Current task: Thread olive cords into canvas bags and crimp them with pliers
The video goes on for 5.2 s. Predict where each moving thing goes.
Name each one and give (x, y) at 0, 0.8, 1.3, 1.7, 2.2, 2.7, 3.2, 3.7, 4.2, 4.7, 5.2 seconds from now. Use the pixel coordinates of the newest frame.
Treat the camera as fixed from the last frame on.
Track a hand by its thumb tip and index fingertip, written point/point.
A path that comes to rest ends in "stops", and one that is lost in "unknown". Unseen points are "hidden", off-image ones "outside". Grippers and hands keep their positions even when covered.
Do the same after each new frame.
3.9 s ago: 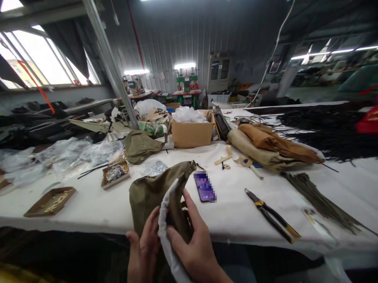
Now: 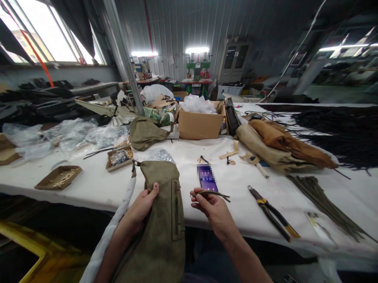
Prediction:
olive canvas bag with white-wrapped strap: (158, 222) (158, 224) (163, 227) (167, 227) (168, 230) (174, 230) (173, 220) (174, 227) (177, 228) stops
olive cord with metal ring: (210, 194) (211, 209) (160, 242) (155, 260) (162, 235) (170, 236) hidden hidden hidden hidden hidden
black and yellow pliers: (270, 211) (270, 211) (270, 211) (270, 211) (270, 211) (270, 211) (268, 206) (231, 247) (209, 252) (205, 233) (206, 232)
left hand: (161, 183)/(165, 194) (160, 179)/(168, 189) (179, 206)/(180, 204) (183, 218)/(181, 206) (184, 214)/(186, 202) (189, 217)/(191, 208) (188, 213)/(189, 203) (188, 215)/(189, 206) (193, 217)/(195, 206) (193, 216)/(191, 204) (193, 218)/(191, 203)
right hand: (197, 195)/(194, 191) (183, 204)/(179, 200) (169, 225)/(162, 217) (164, 254)/(150, 243) (184, 213)/(187, 200) (197, 217)/(189, 215) (263, 206)/(269, 207) (220, 252)/(210, 238) (208, 265)/(200, 277) (205, 234)/(197, 249) (203, 233)/(203, 248)

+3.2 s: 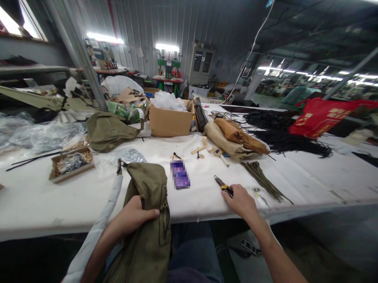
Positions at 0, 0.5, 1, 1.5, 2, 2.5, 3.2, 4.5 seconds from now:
olive canvas bag with white-wrapped strap: (145, 225) (146, 232) (149, 232) (148, 231) (150, 233) (150, 235) (149, 236) (152, 225)
black and yellow pliers: (229, 191) (201, 236) (182, 247) (178, 230) (180, 228) (180, 228) (180, 228) (227, 190)
left hand: (161, 213)/(162, 203) (161, 215)/(163, 206) (166, 216)/(168, 205) (166, 215)/(165, 203) (167, 217)/(164, 203) (167, 218)/(165, 201) (167, 218)/(166, 205) (171, 215)/(166, 199)
right hand: (226, 192)/(231, 192) (192, 244)/(183, 233) (182, 260)/(175, 275) (178, 231)/(171, 247) (177, 229)/(178, 244) (181, 226)/(174, 240) (181, 226)/(176, 240) (180, 189)/(190, 174)

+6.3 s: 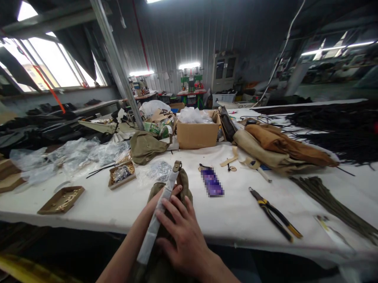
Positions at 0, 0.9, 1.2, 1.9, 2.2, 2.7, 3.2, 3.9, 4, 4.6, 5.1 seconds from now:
olive canvas bag with white-wrapped strap: (167, 228) (175, 204) (174, 205) (174, 206) (174, 223) (174, 233) (174, 237) stops
olive cord with metal ring: hidden hidden hidden (318, 203) (292, 226) (229, 194) (234, 208) (221, 210) (224, 213) (222, 209) (207, 250)
left hand: (183, 191)/(181, 190) (175, 199)/(178, 189) unknown
right hand: (169, 239)/(158, 215) (223, 212)/(218, 201) (306, 182)/(303, 184) (317, 182)/(313, 178) (277, 203)/(272, 197) (214, 203)/(214, 200) (210, 204)/(211, 205) (197, 211)/(197, 209) (200, 207)/(200, 206) (197, 203)/(198, 202) (204, 230)/(194, 223)

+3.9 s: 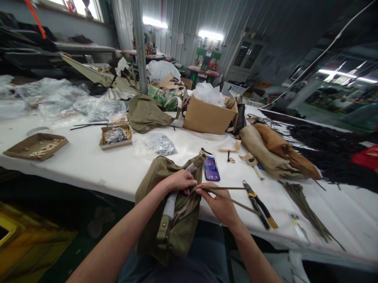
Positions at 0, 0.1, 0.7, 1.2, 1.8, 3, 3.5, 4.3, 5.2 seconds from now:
olive cord with metal ring: (224, 193) (227, 197) (225, 193) (202, 224) (183, 222) (180, 217) (184, 212) (178, 217) (182, 221)
black and yellow pliers: (259, 204) (259, 204) (259, 204) (259, 204) (259, 204) (214, 227) (214, 221) (211, 219) (212, 218)
left hand: (197, 183)/(192, 188) (197, 183)/(192, 188) (199, 183)/(192, 188) (200, 183)/(191, 193) (202, 203)/(196, 201) (197, 206)/(202, 201) (194, 211)/(198, 202) (191, 213)/(199, 200) (195, 217)/(201, 195)
right hand: (199, 189)/(198, 187) (203, 187)/(202, 185) (201, 182)/(200, 181) (203, 207)/(195, 200) (196, 231)/(186, 221) (220, 233)/(204, 235) (216, 226)/(205, 233) (214, 225)/(204, 229) (212, 219)/(202, 223)

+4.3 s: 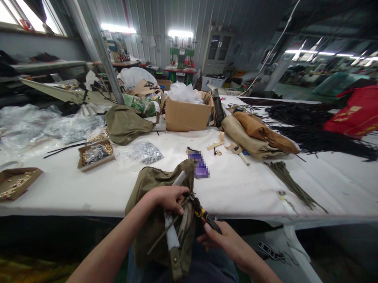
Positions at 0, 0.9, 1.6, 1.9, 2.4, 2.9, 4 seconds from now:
olive cord with metal ring: (170, 224) (175, 227) (180, 233) stops
left hand: (182, 217)/(190, 202) (186, 221)/(192, 196) (192, 228)/(196, 207) (191, 225)/(196, 196) (193, 201)/(197, 203) (193, 204)/(197, 207) (193, 203)/(196, 211)
right hand: (205, 224)/(199, 229) (203, 218)/(196, 224) (200, 218)/(196, 224) (206, 217)/(197, 217) (208, 219)/(200, 218) (206, 221)/(202, 228) (209, 219)/(201, 221)

